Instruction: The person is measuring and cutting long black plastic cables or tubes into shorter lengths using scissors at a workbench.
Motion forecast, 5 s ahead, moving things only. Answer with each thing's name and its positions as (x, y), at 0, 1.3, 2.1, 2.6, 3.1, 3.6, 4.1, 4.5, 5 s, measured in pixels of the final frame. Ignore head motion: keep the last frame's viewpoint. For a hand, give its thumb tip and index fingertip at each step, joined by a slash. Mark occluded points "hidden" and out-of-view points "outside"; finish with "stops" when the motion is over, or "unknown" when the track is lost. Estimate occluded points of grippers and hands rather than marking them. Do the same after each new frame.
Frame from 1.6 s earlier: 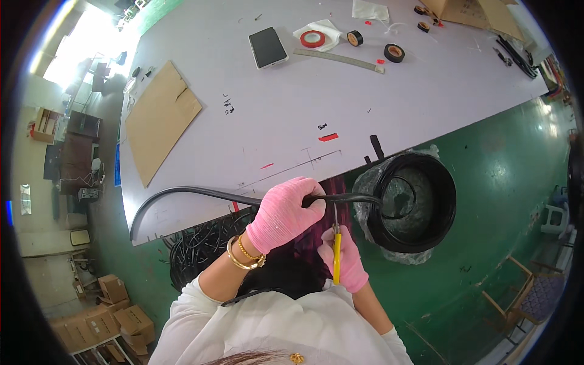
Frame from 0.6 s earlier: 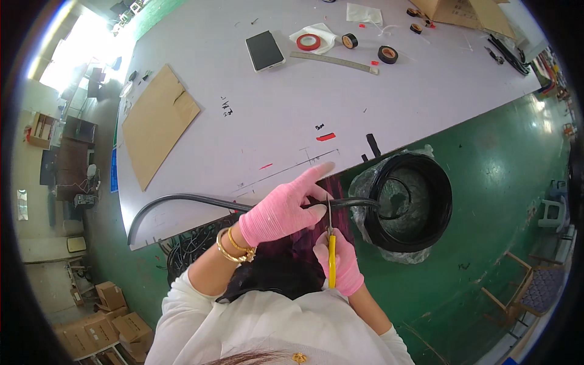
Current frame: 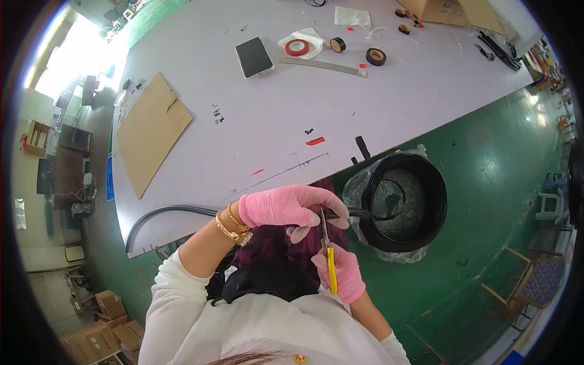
yellow-handled scissors: (328, 252) (249, 221) (239, 265) (215, 205) (218, 174) (217, 183) stops
length of black tubing: hidden (197, 245) (169, 261) (175, 228) (179, 206) (177, 208) (176, 208) (175, 208) (174, 213)
left hand: (307, 224)/(340, 220) (135, 239)/(142, 218) (117, 242)/(116, 243) (137, 218)/(135, 221) (142, 214)/(145, 223) (139, 215)/(143, 223) (139, 217)/(143, 225) (137, 217)/(142, 225) (140, 219)/(129, 219)
right hand: (310, 258)/(318, 262) (232, 224)/(237, 214) (241, 282)/(235, 275) (215, 206)/(210, 202) (219, 180)/(214, 173) (220, 185)/(210, 177) (220, 182)/(212, 174) (222, 184)/(214, 173) (219, 188)/(216, 177)

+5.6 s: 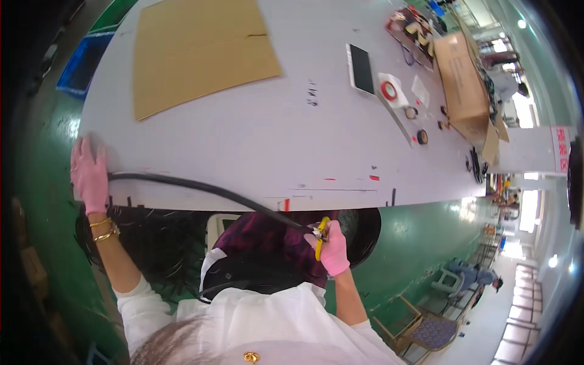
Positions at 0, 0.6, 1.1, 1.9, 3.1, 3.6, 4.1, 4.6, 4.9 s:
yellow-handled scissors: (320, 235) (408, 215) (387, 193) (395, 198) (373, 191) (369, 186) (366, 181) (394, 209) (345, 258)
length of black tubing: (221, 192) (278, 210) (268, 193) (271, 196) (261, 197) (266, 189) (278, 182) (300, 178) (306, 189)
right hand: (309, 238)/(325, 231) (397, 220)/(399, 219) (378, 199)/(389, 194) (383, 204)/(390, 198) (374, 197)/(385, 190) (377, 191)/(383, 186) (371, 189)/(377, 182) (383, 211)/(395, 207) (333, 256)/(343, 251)

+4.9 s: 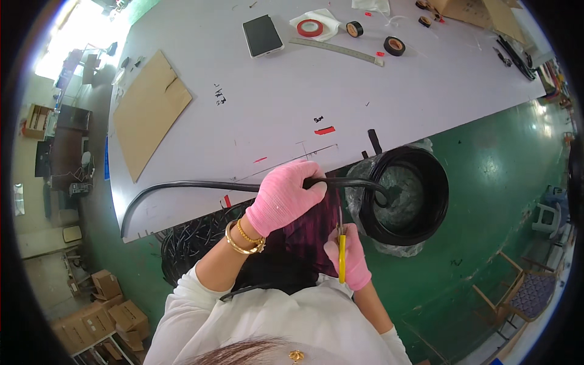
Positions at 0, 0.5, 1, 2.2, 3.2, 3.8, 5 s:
yellow-handled scissors: (341, 242) (328, 235) (330, 244) (227, 267) (183, 193) (190, 183) (174, 198)
length of black tubing: (210, 184) (211, 192) (208, 197) hidden hidden hidden hidden
length of black tubing: hidden hidden hidden (297, 237) (158, 207) (161, 202) (158, 210)
left hand: (316, 186)/(316, 181) (316, 199)/(316, 195) (316, 210)/(344, 196) (204, 253)/(212, 238) (133, 200)/(136, 209) (133, 201)/(136, 209) (135, 203)/(125, 199)
right hand: (325, 242)/(336, 233) (318, 225)/(317, 230) (318, 239)/(324, 240) (239, 258)/(237, 249) (184, 201)/(181, 188) (191, 192)/(189, 183) (174, 208)/(174, 193)

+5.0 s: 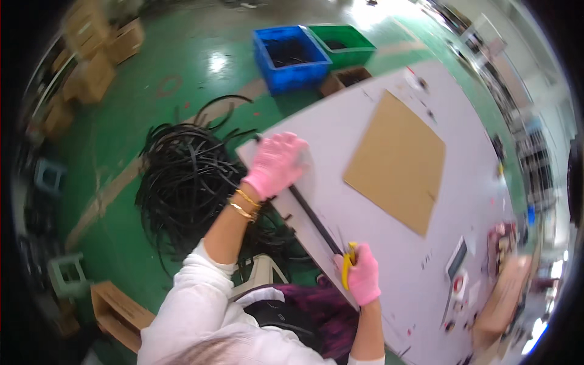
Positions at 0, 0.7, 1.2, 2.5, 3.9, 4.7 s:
yellow-handled scissors: (349, 258) (404, 354) (400, 339) (399, 331) (333, 354) (342, 360)
length of black tubing: (319, 226) (359, 301) (354, 295) (365, 291) (393, 317) (392, 318)
left hand: (303, 166)/(303, 145) (278, 138)/(285, 121) (275, 135)/(284, 119) (391, 341)/(397, 334) (384, 348)/(385, 346) (383, 350)/(390, 348)
right hand: (335, 257)/(352, 255) (397, 355)/(401, 355) (391, 345)/(403, 342) (398, 336)/(402, 336) (343, 347)/(334, 355) (350, 355)/(338, 354)

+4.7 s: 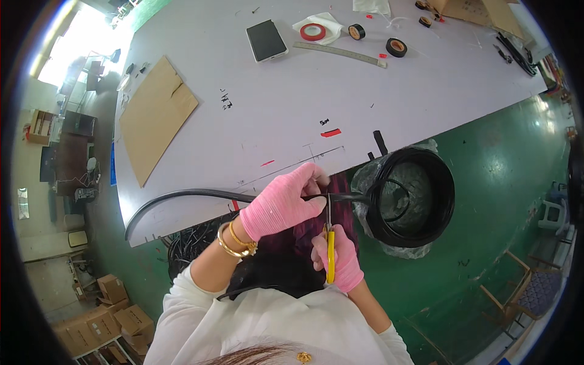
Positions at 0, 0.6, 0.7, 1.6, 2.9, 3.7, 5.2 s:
yellow-handled scissors: (330, 242) (338, 251) (373, 254) (264, 238) (222, 189) (225, 189) (372, 145)
length of black tubing: hidden hidden hidden (225, 235) (177, 208) (178, 209) (240, 202)
left hand: (314, 196)/(324, 181) (321, 209)/(349, 205) (323, 210)/(350, 206) (194, 232)/(203, 226) (143, 206)/(147, 215) (143, 208)/(149, 217) (141, 222)/(137, 232)
right hand: (327, 230)/(319, 242) (327, 247)/(331, 250) (353, 239)/(360, 241) (249, 243)/(256, 231) (226, 194)/(214, 187) (229, 196)/(216, 185) (363, 159)/(381, 150)

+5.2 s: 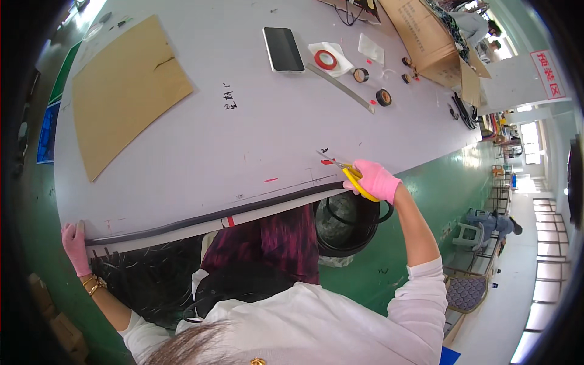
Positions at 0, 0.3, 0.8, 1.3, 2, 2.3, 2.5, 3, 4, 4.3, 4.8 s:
yellow-handled scissors: (350, 174) (346, 172) (347, 172) (346, 174) (342, 172) (335, 170) (333, 170) (334, 175) (313, 254) stops
length of black tubing: (221, 214) (220, 214) (221, 214) (221, 213) (221, 213) (209, 207) (216, 208) (219, 208) (228, 240) (226, 240) (222, 240)
left hand: (79, 224)/(75, 237) (77, 223)/(74, 238) (77, 224)/(74, 238) (77, 224)/(74, 237) (75, 222)/(74, 233) (232, 193)/(232, 184) (335, 186)/(326, 178) (331, 181)/(322, 176) (319, 224)/(318, 221) (317, 224)/(318, 221) (314, 222)/(318, 211)
right hand: (343, 185)/(356, 179) (340, 183)/(355, 173) (341, 182)/(352, 172) (341, 182)/(355, 178) (339, 180)/(352, 176) (338, 177)/(347, 172) (339, 174)/(345, 171) (338, 181)/(344, 174) (317, 241)/(305, 244) (299, 254)/(296, 253) (299, 254)/(299, 256)

